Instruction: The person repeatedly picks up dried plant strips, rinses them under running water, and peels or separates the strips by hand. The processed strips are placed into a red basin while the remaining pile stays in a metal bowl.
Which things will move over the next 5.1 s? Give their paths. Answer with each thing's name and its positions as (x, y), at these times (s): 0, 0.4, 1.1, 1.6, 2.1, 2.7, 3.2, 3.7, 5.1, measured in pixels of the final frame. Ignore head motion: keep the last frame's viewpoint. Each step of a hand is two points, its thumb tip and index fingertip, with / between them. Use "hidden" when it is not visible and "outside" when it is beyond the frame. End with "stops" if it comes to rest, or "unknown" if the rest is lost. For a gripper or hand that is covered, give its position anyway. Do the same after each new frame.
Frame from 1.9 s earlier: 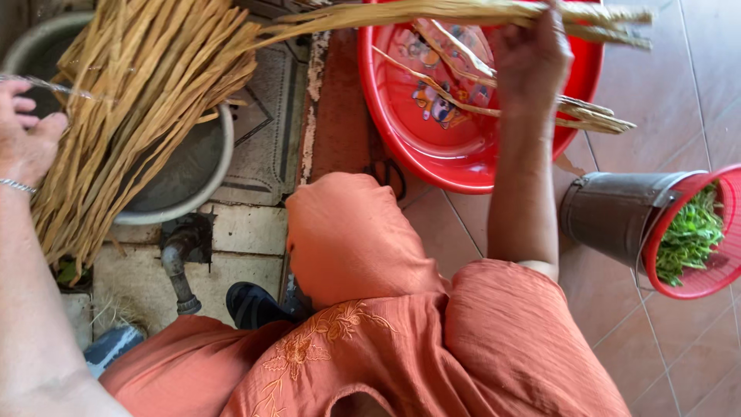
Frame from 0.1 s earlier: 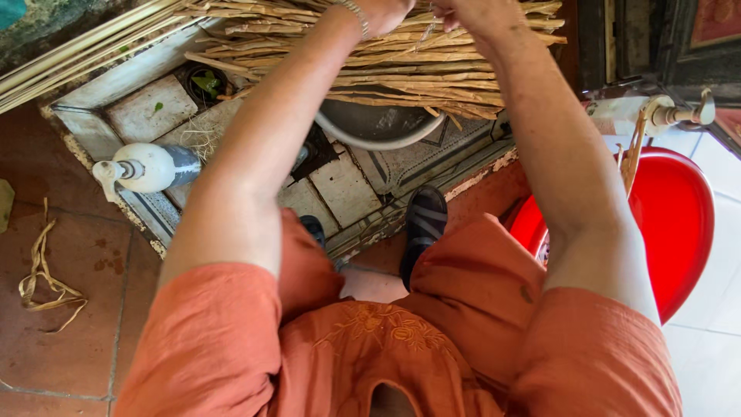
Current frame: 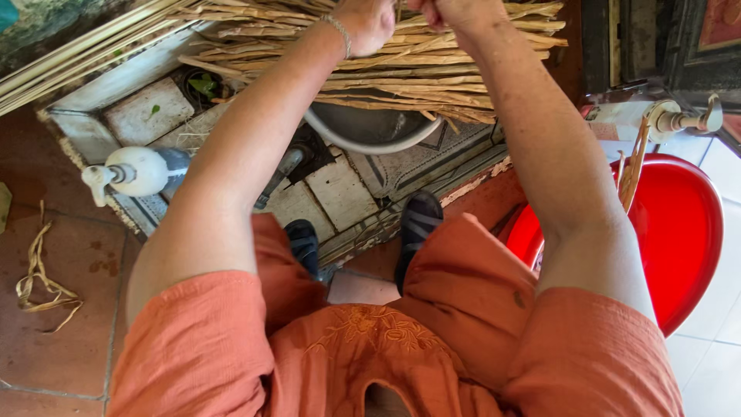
bunch of dried plant strips: hidden hidden hidden (383, 15) outside outside outside (429, 40) (375, 62)
left hand: (390, 48)/(384, 31) (384, 71)/(378, 50) (365, 87)/(358, 79) (338, 78)/(333, 74) (322, 56)/(328, 64) outside (416, 1)/(421, 21) (356, 113)/(354, 124) outside/(410, 7)

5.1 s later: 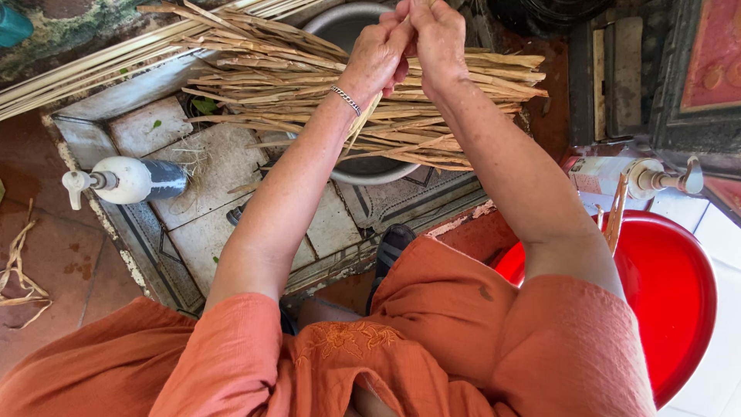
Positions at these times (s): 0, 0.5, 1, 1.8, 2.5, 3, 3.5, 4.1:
bunch of dried plant strips: (376, 98) (416, 55) (441, 86) (454, 62) (403, 66) (406, 80) (432, 82) (441, 87)
left hand: (408, 20)/(413, 53) (396, 93)/(398, 114) (354, 136)/(350, 147) (381, 78)/(379, 81) (366, 109)/(366, 99) (404, 43)/(404, 47) (369, 143)/(365, 155) (382, 62)/(379, 54)

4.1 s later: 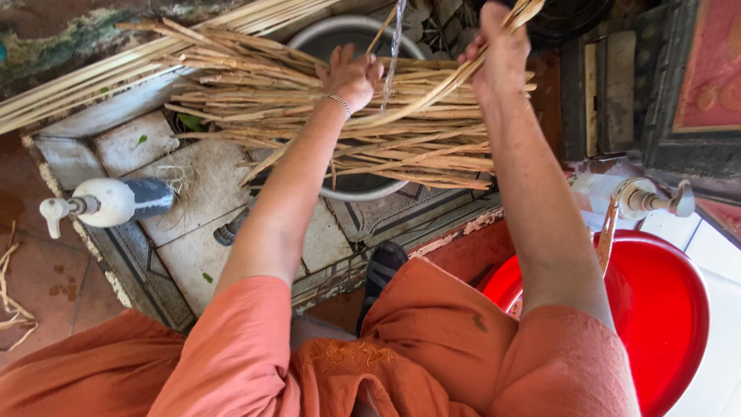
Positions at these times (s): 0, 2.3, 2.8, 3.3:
bunch of dried plant strips: (434, 95) hidden hidden (407, 72)
left hand: (375, 69)/(372, 60) (301, 143)/(294, 120) (405, 177)/(410, 158) (362, 76)/(369, 68)

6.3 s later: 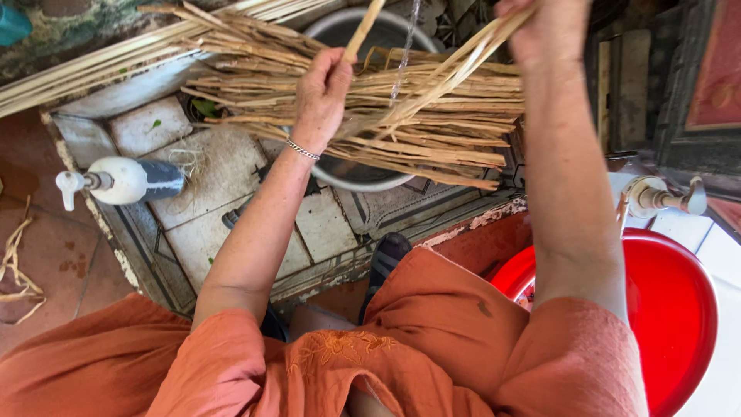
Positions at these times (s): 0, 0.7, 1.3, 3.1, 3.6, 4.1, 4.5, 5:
bunch of dried plant strips: (446, 75) (427, 73) (420, 87) hidden (427, 61) (464, 142) (539, 254) (571, 331)
left hand: (348, 63)/(351, 56) (417, 16)/(424, 24) (406, 46)/(408, 53) (380, 125)/(351, 56) (391, 83)/(379, 85) (331, 101)/(321, 91) (399, 116)/(394, 114) (374, 29)/(371, 46)

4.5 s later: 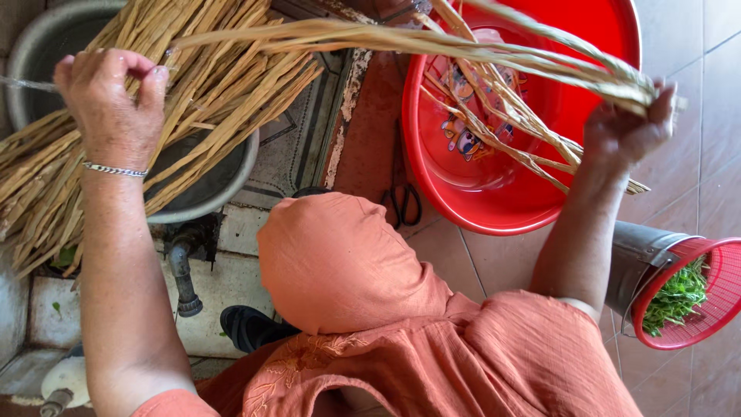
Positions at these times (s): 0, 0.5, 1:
bunch of dried plant strips: (428, 44) (517, 74) (501, 37)
left hand: (156, 76)/(147, 81) (19, 22)/(46, 40) (170, 74)/(180, 81)
right hand: (677, 88)/(662, 83) (664, 145)/(636, 141) (558, 45)/(555, 65)

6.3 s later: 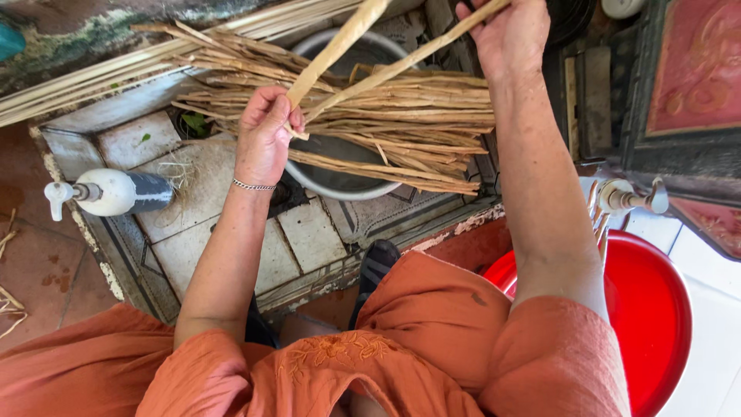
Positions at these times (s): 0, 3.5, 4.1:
left hand: (285, 102)/(290, 100) (341, 85)/(342, 80) (392, 4)/(396, 4)

